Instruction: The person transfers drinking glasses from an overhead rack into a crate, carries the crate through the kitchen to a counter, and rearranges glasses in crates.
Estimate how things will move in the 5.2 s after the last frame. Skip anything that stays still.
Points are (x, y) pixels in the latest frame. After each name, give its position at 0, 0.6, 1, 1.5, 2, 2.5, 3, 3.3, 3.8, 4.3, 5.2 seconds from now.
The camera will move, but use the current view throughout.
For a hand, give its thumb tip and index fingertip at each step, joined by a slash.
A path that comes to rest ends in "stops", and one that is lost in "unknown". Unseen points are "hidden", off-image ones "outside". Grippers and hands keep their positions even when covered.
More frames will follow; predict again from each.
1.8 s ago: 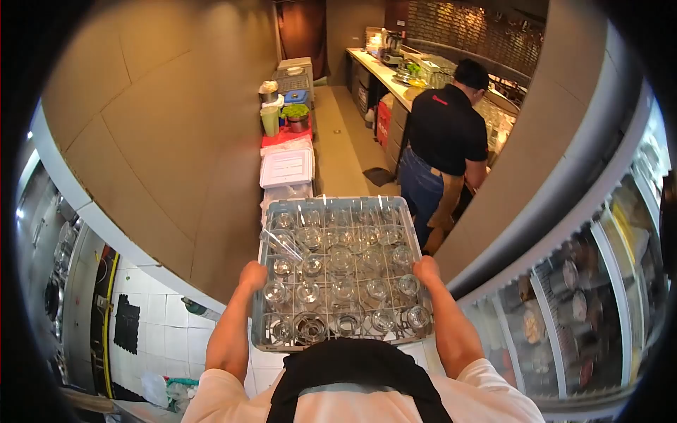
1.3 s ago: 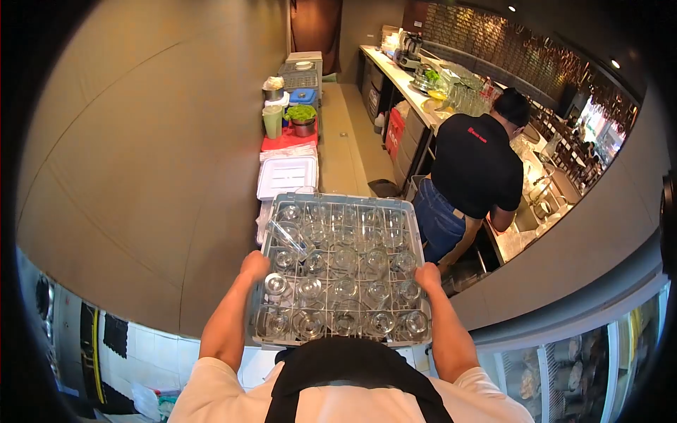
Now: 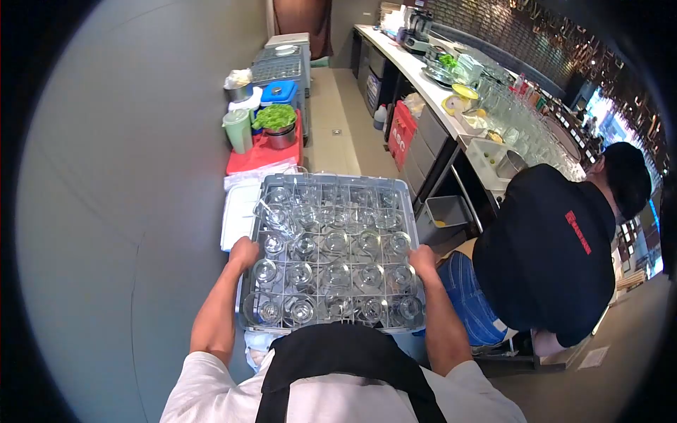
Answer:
grey rack full of glasses: (334, 252) (347, 169) (347, 130) (351, 100) (336, 80) (322, 67) (299, 65) (287, 66) (272, 69) (272, 70) (272, 77)
left hand: (256, 244)/(249, 248) (284, 165)/(278, 172) (298, 119)/(294, 124) (309, 93)/(307, 98) (301, 77)/(298, 81) (292, 70)/(290, 74) (278, 71)/(277, 74) (270, 73)/(270, 77) (267, 76)/(268, 80) (267, 77)/(267, 81) (271, 83)/(272, 86)
right hand: (407, 251)/(414, 254) (407, 172)/(413, 178) (400, 142)/(408, 146) (395, 106)/(401, 110) (374, 81)/(379, 84) (350, 62)/(354, 64) (319, 56)/(323, 58) (302, 56)/(305, 56) (275, 61)/(277, 61) stops

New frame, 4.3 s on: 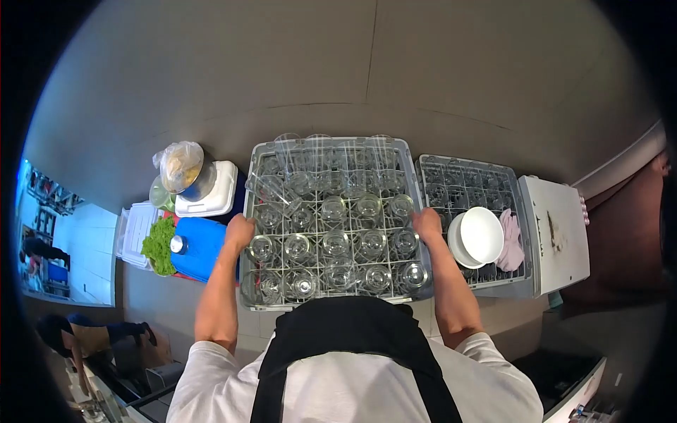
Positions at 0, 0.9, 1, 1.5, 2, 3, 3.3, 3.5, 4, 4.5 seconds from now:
grey rack full of glasses: (333, 220) (334, 224) (342, 223) (329, 215) (329, 208) (288, 219) (302, 210) (341, 208) stops
left hand: (253, 219)/(245, 222) (260, 231)/(257, 234) (262, 230)/(260, 233) (258, 226)/(255, 221) (259, 224)/(255, 214) (248, 260)/(254, 268) (248, 255)/(255, 263) (240, 224)/(247, 237) (257, 201)/(259, 202) (254, 204)/(257, 202)
right hand: (416, 215)/(420, 219) (428, 214)/(434, 217) (434, 214)/(442, 215) (384, 204)/(392, 203) (359, 202)/(366, 201) (319, 205)/(324, 205) (348, 194)/(352, 196) (421, 195)/(424, 198) (453, 205)/(457, 206) (451, 204)/(455, 208)

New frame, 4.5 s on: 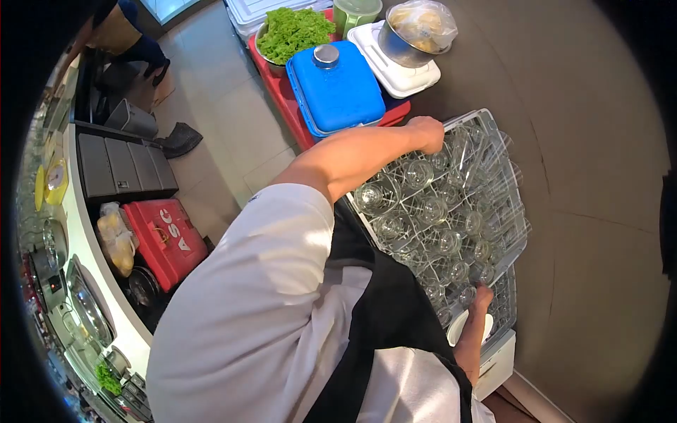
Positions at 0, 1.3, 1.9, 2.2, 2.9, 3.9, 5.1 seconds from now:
grey rack full of glasses: (444, 211) (447, 222) (460, 235) (466, 240) stops
stack of white bowls: (465, 329) (465, 329) (465, 329) (465, 329) (469, 332) (482, 368) (490, 391)
left hand: (433, 143)/(429, 140) (439, 140)/(434, 134) (435, 132)/(427, 125) (444, 251)/(447, 230) (466, 331)/(469, 311) (474, 365)/(481, 355) (462, 370)/(458, 363)
right hand: (477, 283)/(474, 285) (476, 285)/(475, 287) (476, 307)/(477, 303) (464, 364)/(466, 359) (466, 350)/(471, 344) (479, 382)/(486, 372) (470, 376)/(483, 369)

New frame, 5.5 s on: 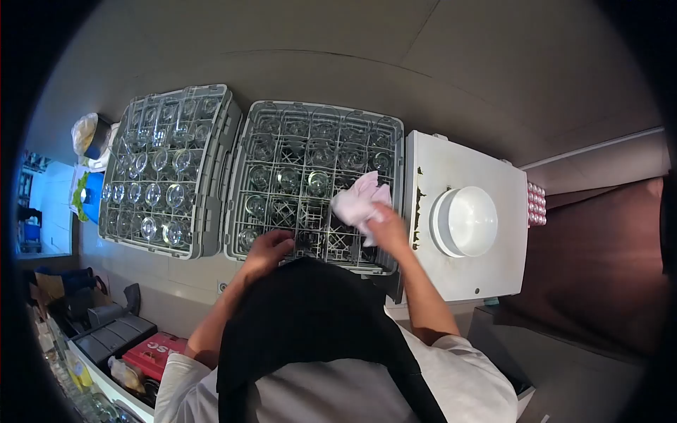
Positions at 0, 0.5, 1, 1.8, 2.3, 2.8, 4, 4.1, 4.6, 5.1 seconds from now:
pink cloth: (362, 204) (484, 150) (462, 165) (471, 171) stops
clear drinking glass: (379, 164) (379, 164) (379, 164) (380, 158) (381, 160) (417, 175) (288, 209) stops
left hand: (292, 243)/(291, 238) (278, 240)/(278, 236) (264, 251)/(264, 247) (252, 261)/(249, 256) (246, 269)/(245, 266) (247, 256)/(247, 251) (107, 186)/(105, 180) (105, 185)/(103, 179) (102, 213)/(100, 209) (109, 250)/(100, 247)
right hand: (370, 222)/(370, 207) (488, 163)/(499, 153) (463, 172)/(467, 167) (374, 167)/(385, 150) (377, 168)/(386, 151) (408, 184)/(421, 160) (278, 223)/(283, 201) (279, 223)/(284, 201) (269, 219)/(279, 197) (246, 199)/(249, 182)

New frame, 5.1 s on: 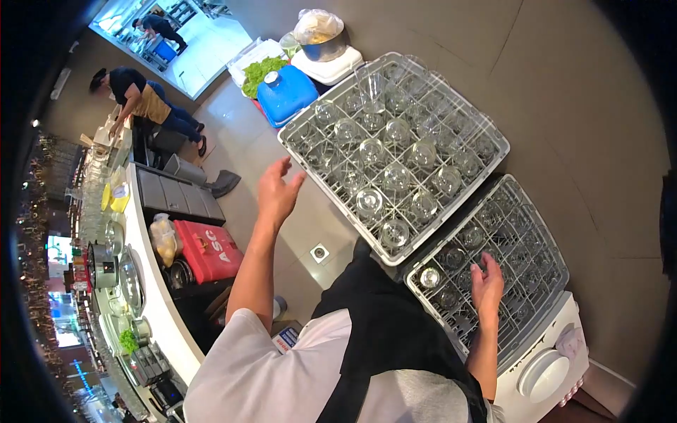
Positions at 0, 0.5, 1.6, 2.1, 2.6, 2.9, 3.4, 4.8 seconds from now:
clear drinking glass: hidden (332, 155) (514, 245) (525, 259) (519, 251) (517, 250) (516, 245) hidden
left hand: (302, 174)/(289, 159) (322, 174)/(335, 135) (487, 252)/(535, 211) (517, 265)/(542, 248) (511, 259)/(532, 244) (509, 258)/(530, 243) (506, 260)/(530, 242) (304, 154)/(305, 117)
right hand: (477, 266)/(486, 254) (447, 253)/(462, 242) (474, 327)/(485, 321) (474, 367)/(483, 364) (479, 370)/(490, 368) (482, 372)/(490, 369) (479, 359)/(488, 356) (475, 286)/(488, 277)

